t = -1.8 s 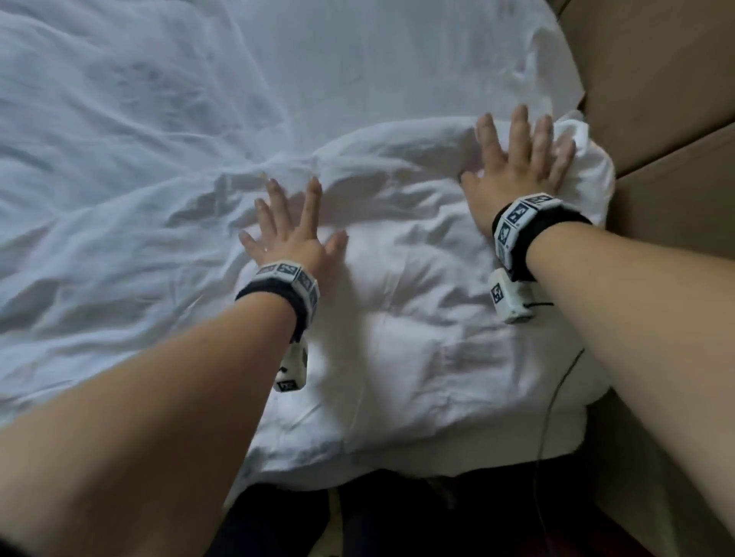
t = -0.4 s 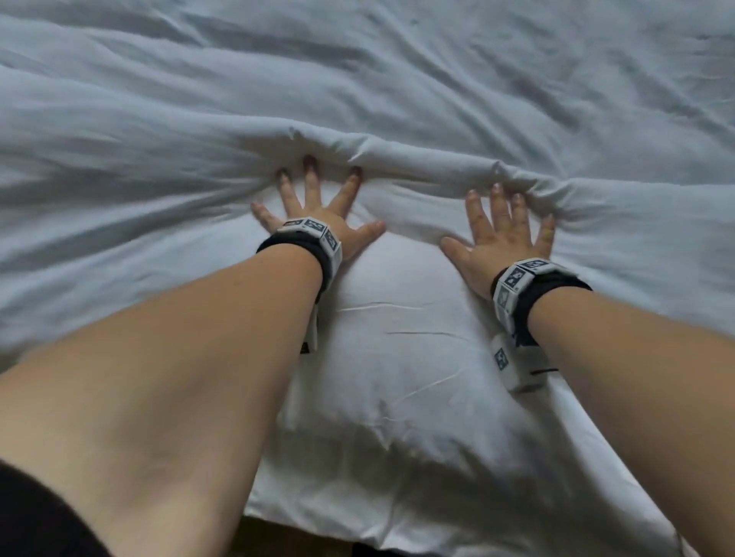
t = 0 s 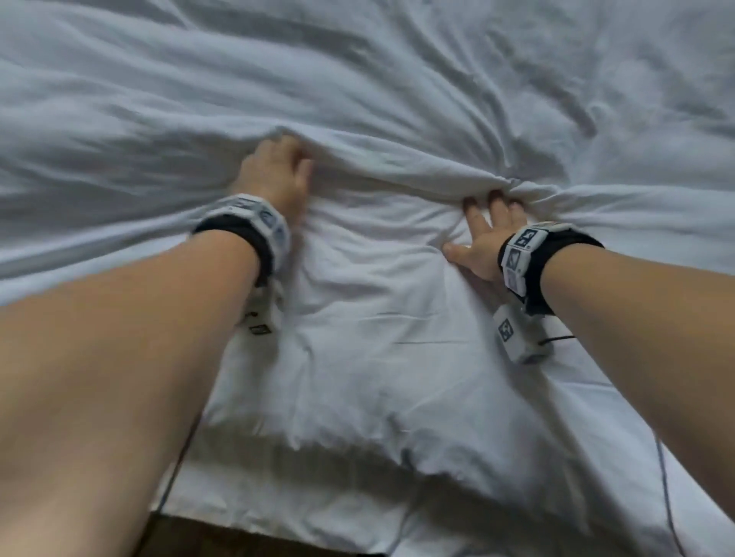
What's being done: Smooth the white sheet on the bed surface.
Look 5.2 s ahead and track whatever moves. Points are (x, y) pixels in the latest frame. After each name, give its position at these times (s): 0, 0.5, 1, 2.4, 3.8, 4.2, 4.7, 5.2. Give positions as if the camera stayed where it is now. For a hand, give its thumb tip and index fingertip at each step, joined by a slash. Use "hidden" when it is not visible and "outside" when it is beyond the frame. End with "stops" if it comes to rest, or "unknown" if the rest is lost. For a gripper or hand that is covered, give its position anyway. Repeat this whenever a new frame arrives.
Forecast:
white sheet-covered duvet: (373, 218) (383, 198) (420, 221) outside outside outside outside outside
left hand: (311, 167)/(302, 160) (206, 112)/(189, 109) (390, 224)/(345, 156) outside outside outside outside outside
right hand: (442, 238)/(470, 200) (554, 182)/(576, 173) (475, 242)/(510, 185) outside outside outside outside outside

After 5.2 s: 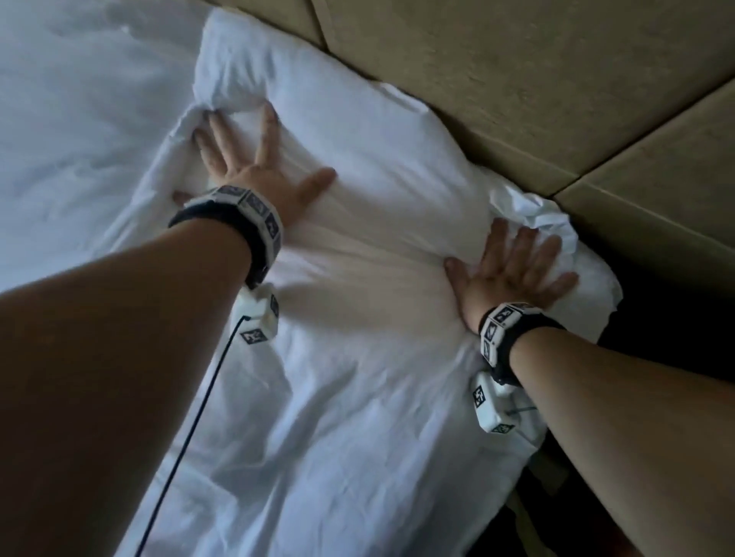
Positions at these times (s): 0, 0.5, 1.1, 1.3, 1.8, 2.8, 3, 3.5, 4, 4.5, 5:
white sheet-covered duvet: (322, 264) (287, 331) (157, 466) outside outside outside outside outside outside outside outside
left hand: (338, 166)/(269, 103) (296, 255)/(243, 195) (163, 543)/(117, 520) outside unknown
right hand: (449, 257)/(501, 225) (447, 259)/(497, 226) (348, 362)/(363, 304) (187, 516)/(204, 426) unknown

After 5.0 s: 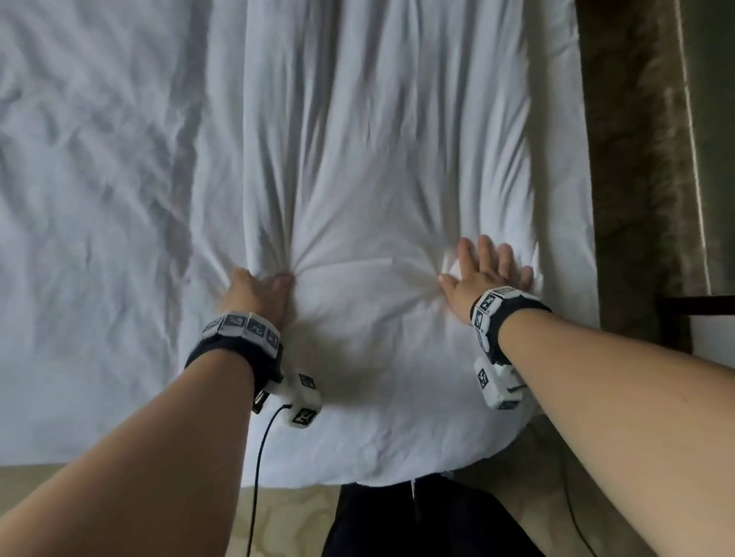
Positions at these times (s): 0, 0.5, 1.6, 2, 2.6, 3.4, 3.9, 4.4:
white sheet-covered duvet: (310, 184) (203, 235) hidden hidden outside outside outside outside
left hand: (291, 274)/(261, 285) (241, 499)/(213, 499) outside outside outside outside outside outside
right hand: (445, 276)/(462, 241) (443, 455)/(445, 426) outside outside outside outside outside outside

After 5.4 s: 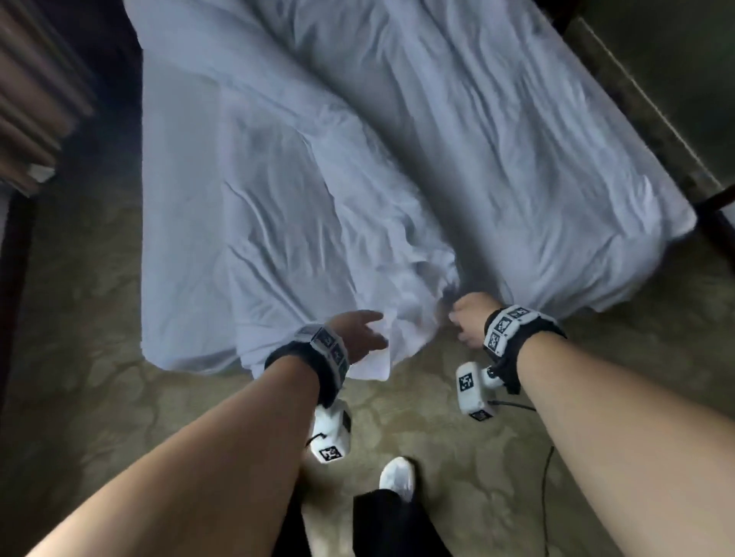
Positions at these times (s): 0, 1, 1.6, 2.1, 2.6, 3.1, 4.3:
white sheet-covered duvet: (413, 161) (380, 211) (402, 241) (420, 177) (381, 165) (393, 166) (460, 158)
left hand: (386, 344)/(378, 322) (298, 335)/(255, 342) (293, 401)/(281, 413) (292, 350)/(278, 365) (258, 235)/(224, 247) (263, 221)/(256, 243) (501, 219)/(496, 241)
right hand: (451, 313)/(453, 315) (412, 269)/(431, 264) (438, 269)/(444, 275) (475, 270)/(481, 259) (362, 217)/(382, 172) (451, 181)/(454, 186) (624, 207)/(627, 218)

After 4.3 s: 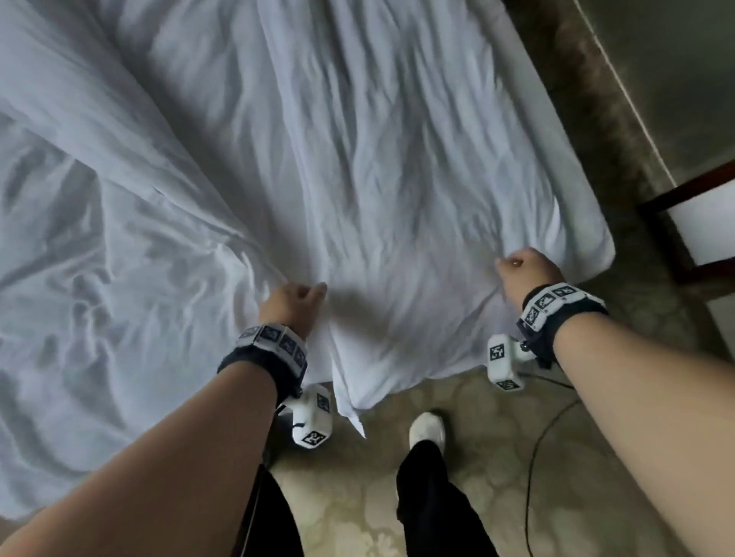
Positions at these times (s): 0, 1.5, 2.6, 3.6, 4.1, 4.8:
white sheet-covered duvet: (276, 184) (237, 215) outside stops
left hand: (325, 282)/(320, 313) (44, 362)/(28, 365) outside unknown
right hand: (501, 262)/(507, 273) (222, 302)/(272, 277) outside/(17, 139) unknown

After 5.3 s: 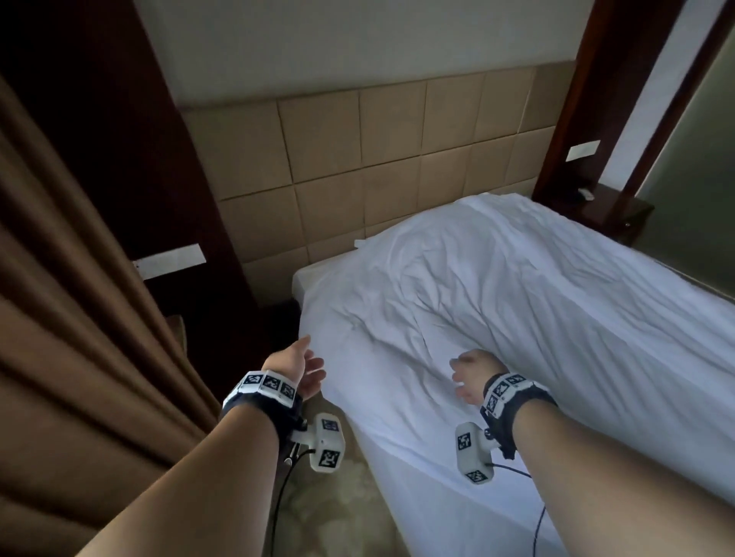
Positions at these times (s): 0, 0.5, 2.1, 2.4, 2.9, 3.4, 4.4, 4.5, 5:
white sheet-covered duvet: (517, 327) (517, 327) (448, 258) (457, 226) (485, 223) (473, 206) (473, 229) (478, 233) (496, 256)
left hand: (312, 337)/(319, 356) (315, 313)/(314, 325) (360, 256)/(363, 266) (363, 198)/(368, 204) (377, 197)/(377, 206) (446, 146)/(440, 149) (389, 202)/(378, 209) (384, 205)/(375, 214) (405, 236)/(395, 248)
right hand: (452, 366)/(456, 366) (407, 348)/(407, 355) (424, 301)/(420, 306) (454, 248)/(453, 262) (477, 243)/(472, 245) (521, 197)/(523, 205) (427, 232)/(443, 236) (431, 235)/(446, 240) (476, 270)/(491, 281)

